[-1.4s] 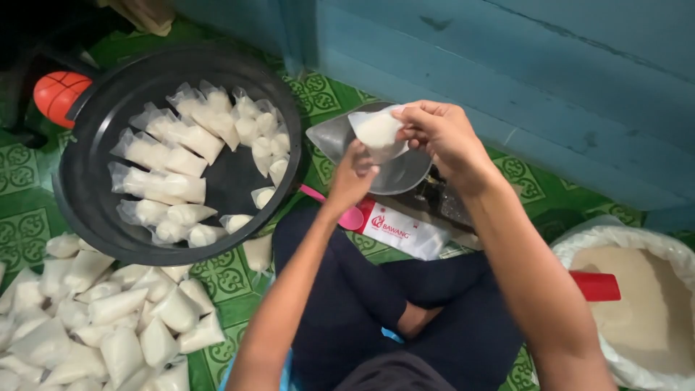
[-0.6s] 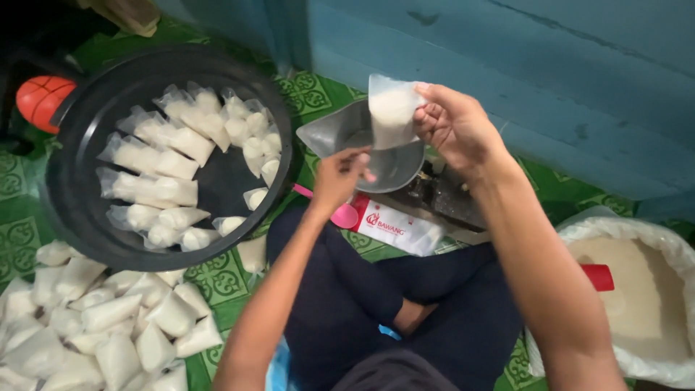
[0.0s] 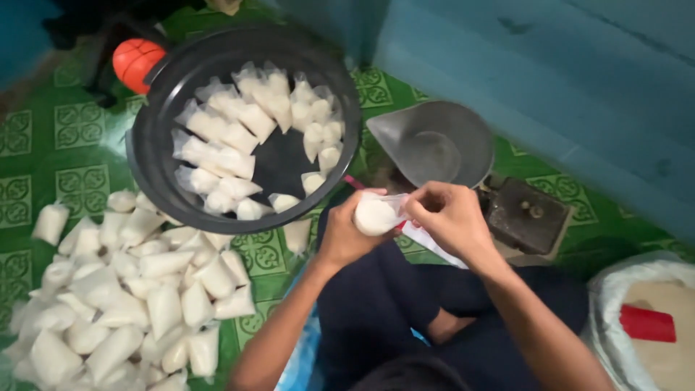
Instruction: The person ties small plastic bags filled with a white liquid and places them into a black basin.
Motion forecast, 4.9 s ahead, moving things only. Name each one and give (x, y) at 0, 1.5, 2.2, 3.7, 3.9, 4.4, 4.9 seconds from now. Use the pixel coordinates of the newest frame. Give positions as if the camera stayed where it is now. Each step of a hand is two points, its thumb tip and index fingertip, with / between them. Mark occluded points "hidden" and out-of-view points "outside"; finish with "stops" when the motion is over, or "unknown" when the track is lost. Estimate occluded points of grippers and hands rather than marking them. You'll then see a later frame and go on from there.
small clear plastic bag with white filling: (376, 214) (360, 235) (391, 227) (256, 151) (249, 159) (281, 173) (278, 188)
left hand: (399, 234)/(385, 191) (382, 257)/(373, 217) (282, 378)/(284, 375) unknown
right hand: (406, 206)/(404, 208) (383, 233)/(390, 239) (431, 213)/(423, 218) (283, 148)/(271, 149) (275, 154)/(268, 156) (286, 154)/(292, 163) (295, 174)/(281, 171)

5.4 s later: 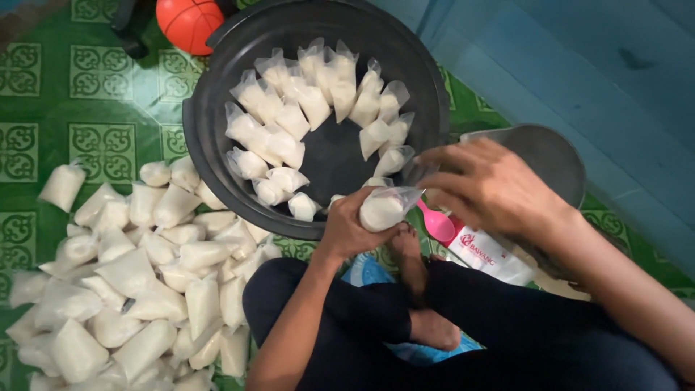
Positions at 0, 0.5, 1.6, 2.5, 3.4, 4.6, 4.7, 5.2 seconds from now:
small clear plastic bag with white filling: (382, 209) (387, 209) (389, 225) (391, 219) (387, 210) (380, 222) (383, 221) (387, 212)
left hand: (404, 227)/(388, 192) (413, 232)/(403, 197) (406, 242)/(396, 222) (402, 242)/(394, 226) (408, 232)/(386, 197) (402, 238)/(386, 229) (402, 241)/(388, 229) (403, 230)/(394, 215)
right hand: (425, 199)/(424, 190) (416, 211)/(422, 210) (404, 248)/(416, 221) (437, 218)/(449, 225) (426, 218)/(410, 167) (405, 233)/(419, 223) (411, 227)/(427, 225) (424, 214)/(428, 208)

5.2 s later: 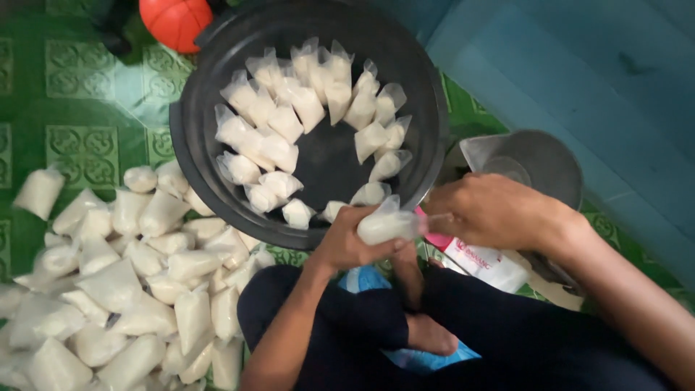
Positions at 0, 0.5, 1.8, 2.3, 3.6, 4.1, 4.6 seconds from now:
small clear plastic bag with white filling: (387, 226) (392, 228) (385, 218) (405, 216) (388, 200) (411, 193) (411, 201)
left hand: (403, 245)/(394, 228) (408, 242)/(402, 226) (403, 236)/(392, 222) (410, 228)/(406, 196) (363, 199)/(369, 205) (389, 192)/(383, 205) (386, 196)/(381, 212)
right hand: (426, 230)/(429, 222) (402, 208)/(409, 182) (417, 253)/(405, 198) (439, 211)/(433, 208) (414, 378)/(390, 283) unknown

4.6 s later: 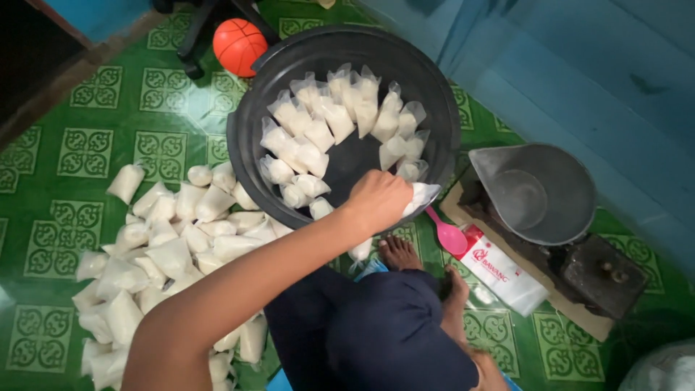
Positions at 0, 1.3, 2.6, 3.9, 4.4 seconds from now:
small clear plastic bag with white filling: (417, 197) (411, 201) (413, 224) (400, 210) (499, 209)
left hand: (396, 192)/(391, 205) (395, 189)/(391, 204) (388, 224)/(383, 236) (396, 207)/(389, 212) (467, 252)/(466, 248)

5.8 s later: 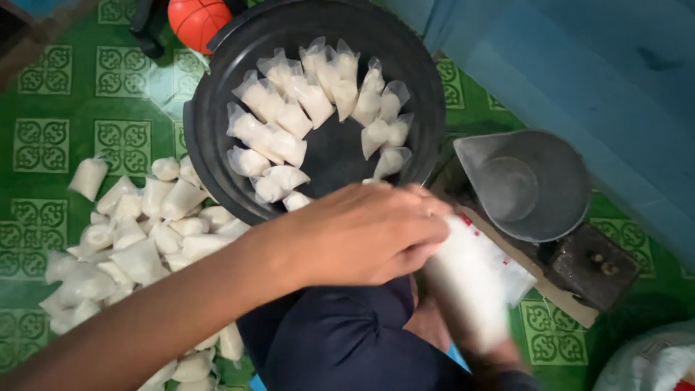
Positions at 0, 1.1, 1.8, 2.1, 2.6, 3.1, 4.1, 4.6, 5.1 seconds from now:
small clear plastic bag with white filling: (467, 277) (373, 221) (373, 221) (381, 216) (376, 218) (376, 219) (377, 218) (375, 220) (368, 221)
left hand: (427, 248)/(402, 252) (375, 211)/(372, 207) (370, 225)/(345, 185) (310, 307)/(247, 286) (309, 295)/(291, 277) (309, 291)/(309, 284) unknown
right hand: (423, 229)/(404, 237) (382, 203)/(381, 197) (380, 204)/(382, 205) (390, 197)/(391, 200) (383, 203)/(385, 204) (382, 200)/(385, 201) (385, 199)/(387, 204) (383, 202)/(384, 206) (374, 210)/(375, 211)

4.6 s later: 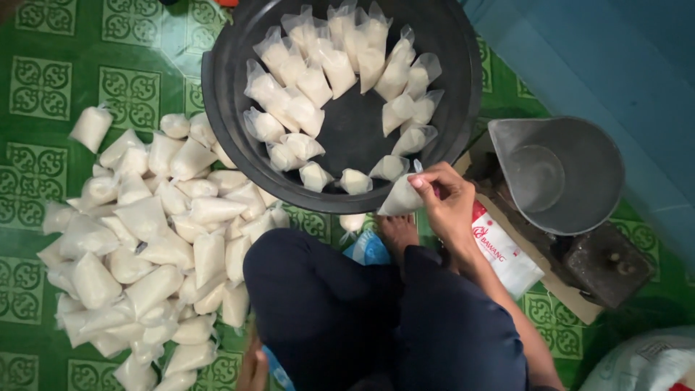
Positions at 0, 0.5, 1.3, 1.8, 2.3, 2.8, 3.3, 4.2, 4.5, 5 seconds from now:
left hand: (262, 356)/(259, 337) (387, 213)/(381, 189) (411, 179)/(413, 182) (400, 181)/(395, 157) (403, 193)/(406, 157) (411, 191)/(422, 177) (397, 182)/(404, 185) (395, 182)/(400, 181) (403, 181)/(393, 184) (400, 169)/(397, 184)
right hand: (412, 177)/(412, 181) (404, 184)/(404, 185) (417, 176)/(420, 164) (409, 178)/(409, 177) (427, 193)/(418, 186) (417, 198)/(413, 197) (425, 198)/(417, 189) (414, 192)/(412, 190) (420, 197)/(416, 189) (416, 192)/(412, 194)

